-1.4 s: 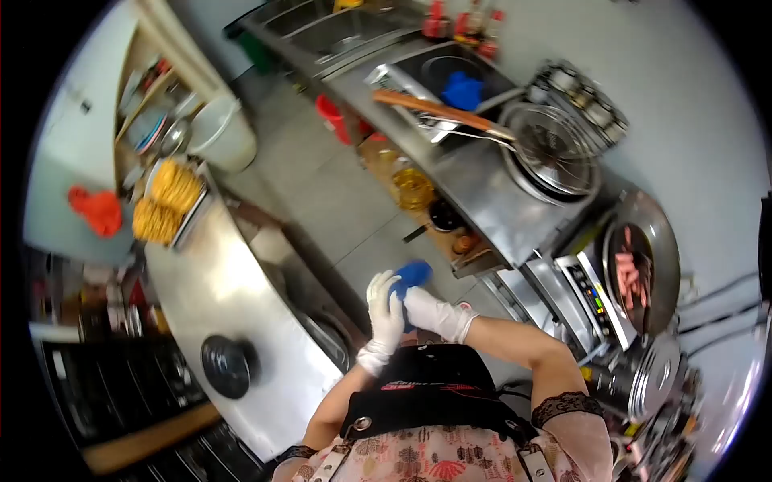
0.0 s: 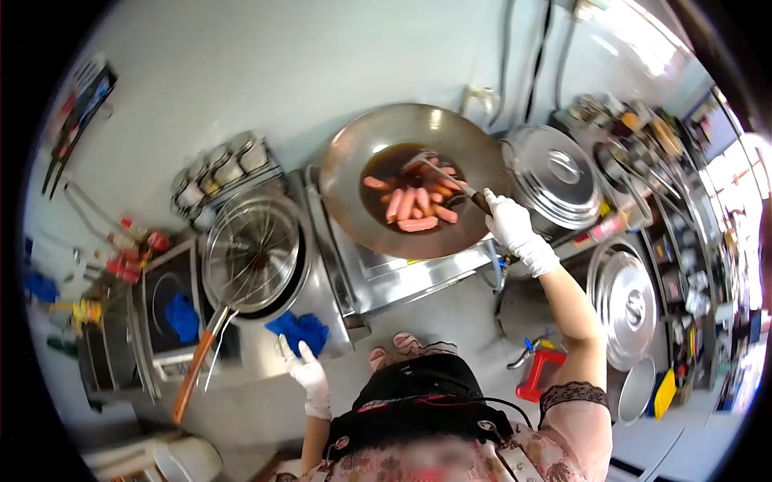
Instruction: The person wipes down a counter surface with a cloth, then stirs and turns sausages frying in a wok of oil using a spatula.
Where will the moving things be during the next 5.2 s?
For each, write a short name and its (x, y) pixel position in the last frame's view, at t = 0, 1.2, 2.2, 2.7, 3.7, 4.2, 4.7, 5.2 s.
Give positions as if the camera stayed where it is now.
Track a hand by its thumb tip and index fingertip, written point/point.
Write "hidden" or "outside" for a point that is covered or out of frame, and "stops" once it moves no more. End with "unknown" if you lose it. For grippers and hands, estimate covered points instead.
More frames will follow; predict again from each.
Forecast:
metal spatula with wooden handle: (456, 182) (435, 181) (421, 198) (463, 202) (461, 191) (439, 221) (446, 182) (457, 224)
batch of small pink sausages: (415, 201) (391, 181) (391, 175) (404, 195) (407, 187) (396, 191) (408, 179) (409, 201)
left hand: (302, 344)/(282, 336) (271, 357)/(275, 350) (289, 346)/(295, 341) (294, 346)/(299, 341) (300, 351)/(305, 346) (308, 344)/(313, 339) (312, 352)/(316, 347) (317, 343)/(322, 338)
right hand: (491, 216)/(487, 195) (463, 213)/(461, 193) (449, 225)/(445, 207) (498, 232)/(491, 212) (493, 218)/(486, 201) (473, 252)/(467, 229) (479, 210)/(474, 193) (495, 255)/(487, 233)

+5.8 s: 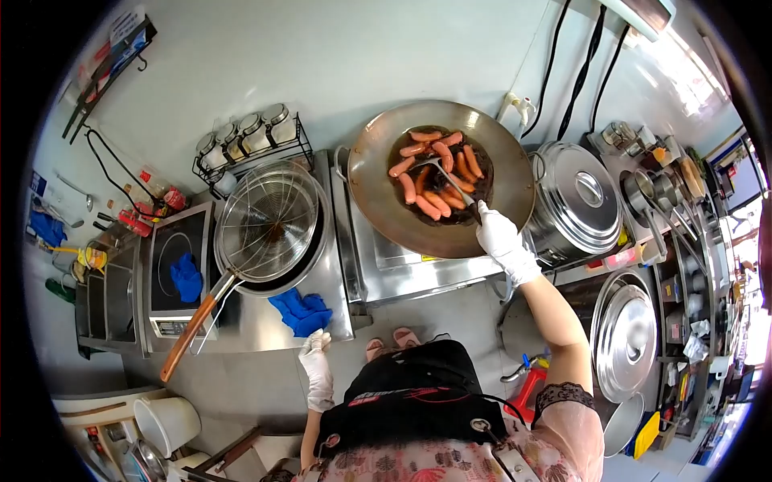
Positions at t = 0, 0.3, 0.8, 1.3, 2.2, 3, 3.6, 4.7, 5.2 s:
metal spatula with wooden handle: (458, 189) (485, 206) (528, 229) (504, 244) (476, 194) (465, 206) (488, 204) stops
batch of small pink sausages: (437, 175) (448, 188) (463, 190) (454, 185) (438, 186) (436, 178) (445, 187) (453, 152) (453, 152)
left hand: (317, 335)/(322, 331) (325, 331)/(325, 325) (330, 310)/(336, 305) (324, 312)/(330, 308) (305, 310)/(282, 303) (312, 317)/(299, 307) (311, 318)/(297, 307) unknown
right hand: (485, 221)/(482, 204) (506, 232)/(506, 229) (537, 272)/(540, 252) (523, 282)/(519, 269) (509, 232)/(507, 210) (490, 239)/(486, 220) (507, 241)/(507, 221) unknown

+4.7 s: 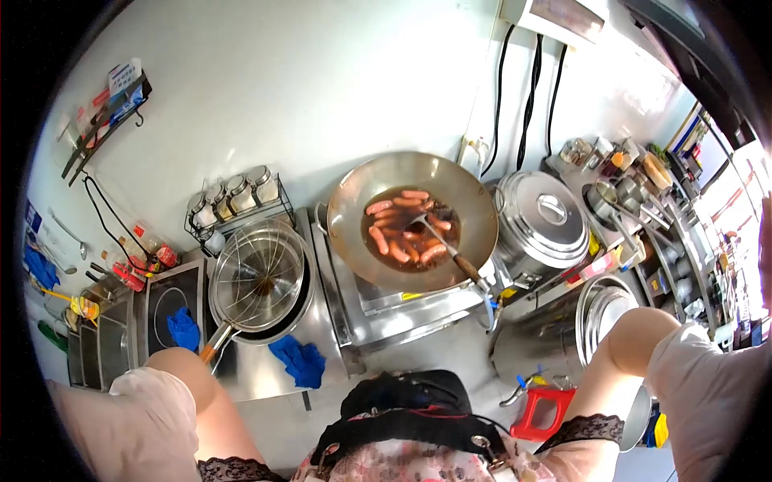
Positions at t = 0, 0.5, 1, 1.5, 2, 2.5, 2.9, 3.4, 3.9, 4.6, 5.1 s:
metal spatula with wooden handle: (448, 247) (448, 247) (448, 247) (448, 247) (448, 247) (448, 247) (448, 247) (446, 241) (470, 250) (428, 264) (435, 225)
batch of small pink sausages: (408, 228) (408, 228) (408, 228) (408, 228) (408, 228) (408, 228) (408, 228) (408, 228) (368, 181) (332, 191) (409, 176)

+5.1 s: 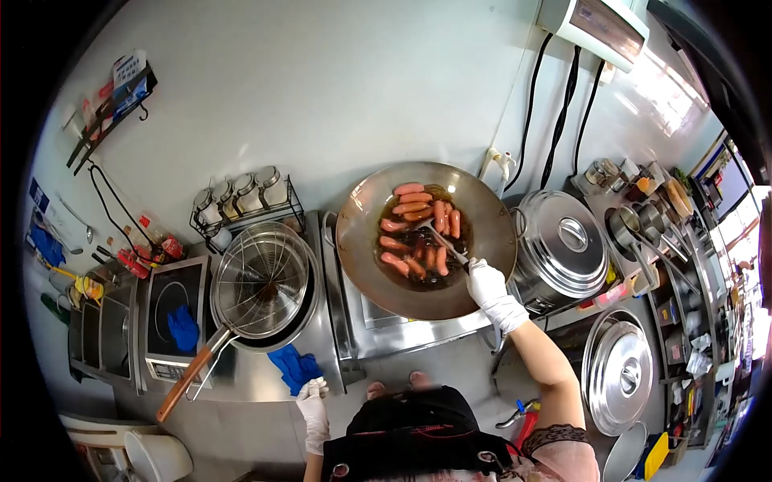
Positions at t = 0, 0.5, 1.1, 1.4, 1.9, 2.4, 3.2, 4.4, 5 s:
metal spatula with wooden handle: (450, 247) (483, 289) (436, 252) (462, 246) (468, 290) (445, 249) (452, 290) (495, 274) (485, 299)
batch of small pink sausages: (420, 231) (437, 256) (410, 230) (419, 236) (422, 241) (434, 224) (471, 246) (421, 234) (420, 240)
left hand: (313, 381)/(321, 380) (317, 394)/(325, 395) (310, 429)/(313, 430) (310, 413)/(315, 414) (315, 415)/(320, 417) (318, 407)/(323, 408) (320, 385)/(324, 386) (325, 404)/(330, 407) (327, 407)/(331, 410)
right hand: (472, 269)/(476, 267) (506, 312)/(508, 309) (455, 285)/(461, 271) (485, 265)/(487, 267) (491, 318)/(493, 315) (462, 275)/(466, 272) (470, 322)/(474, 317) (518, 312)/(525, 298) (512, 332)/(515, 314)

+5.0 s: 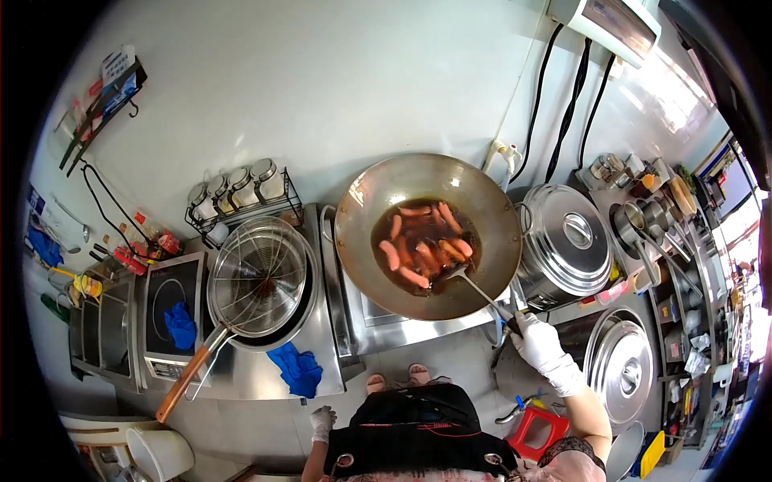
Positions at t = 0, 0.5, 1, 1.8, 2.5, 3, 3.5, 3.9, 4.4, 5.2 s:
metal spatula with wooden handle: (490, 300) (440, 267) (465, 247) (439, 260) (496, 264) (504, 303) (454, 276) (445, 240) (478, 274) (450, 234)
batch of small pink sausages: (425, 245) (411, 230) (432, 237) (421, 235) (424, 249) (423, 237) (418, 233) (419, 229) (433, 250) (421, 229)
right hand: (516, 334)/(519, 315) (459, 296)/(466, 284) (490, 270)/(492, 269) (458, 291)/(464, 281) (519, 302)/(522, 280) (531, 339)/(535, 317) (474, 309)/(480, 297) (467, 259)/(472, 268) (504, 296)/(506, 296) (472, 260)/(476, 255)

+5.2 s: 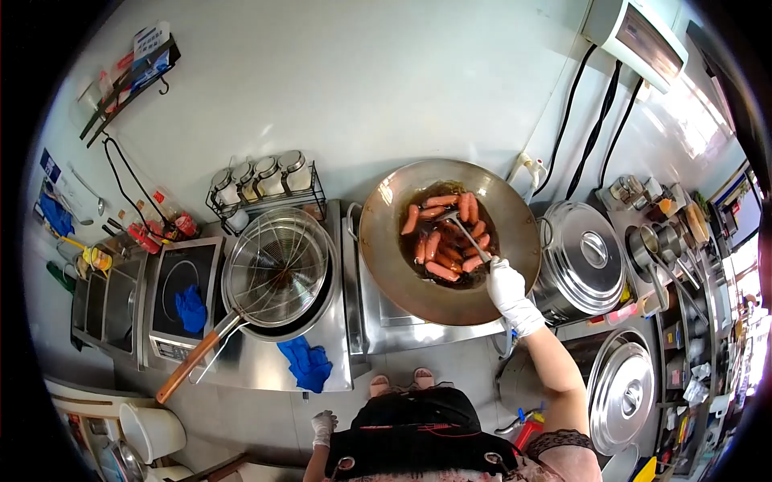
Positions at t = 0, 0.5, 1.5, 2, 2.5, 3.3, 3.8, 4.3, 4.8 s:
metal spatula with wooden handle: (474, 242) (511, 279) (470, 276) (493, 254) (492, 297) (495, 261) (527, 292) (497, 301) (463, 249)
batch of small pink sausages: (446, 235) (450, 259) (440, 240) (449, 240) (455, 252) (458, 252) (442, 248) (447, 245) (435, 231)
right hand: (493, 270)/(497, 265) (531, 313)/(537, 296) (487, 305)/(492, 295) (515, 276)/(517, 276) (510, 329)/(515, 325) (519, 287)/(520, 284) (549, 332)/(555, 311) (515, 334)/(522, 314) (483, 273)/(488, 277)

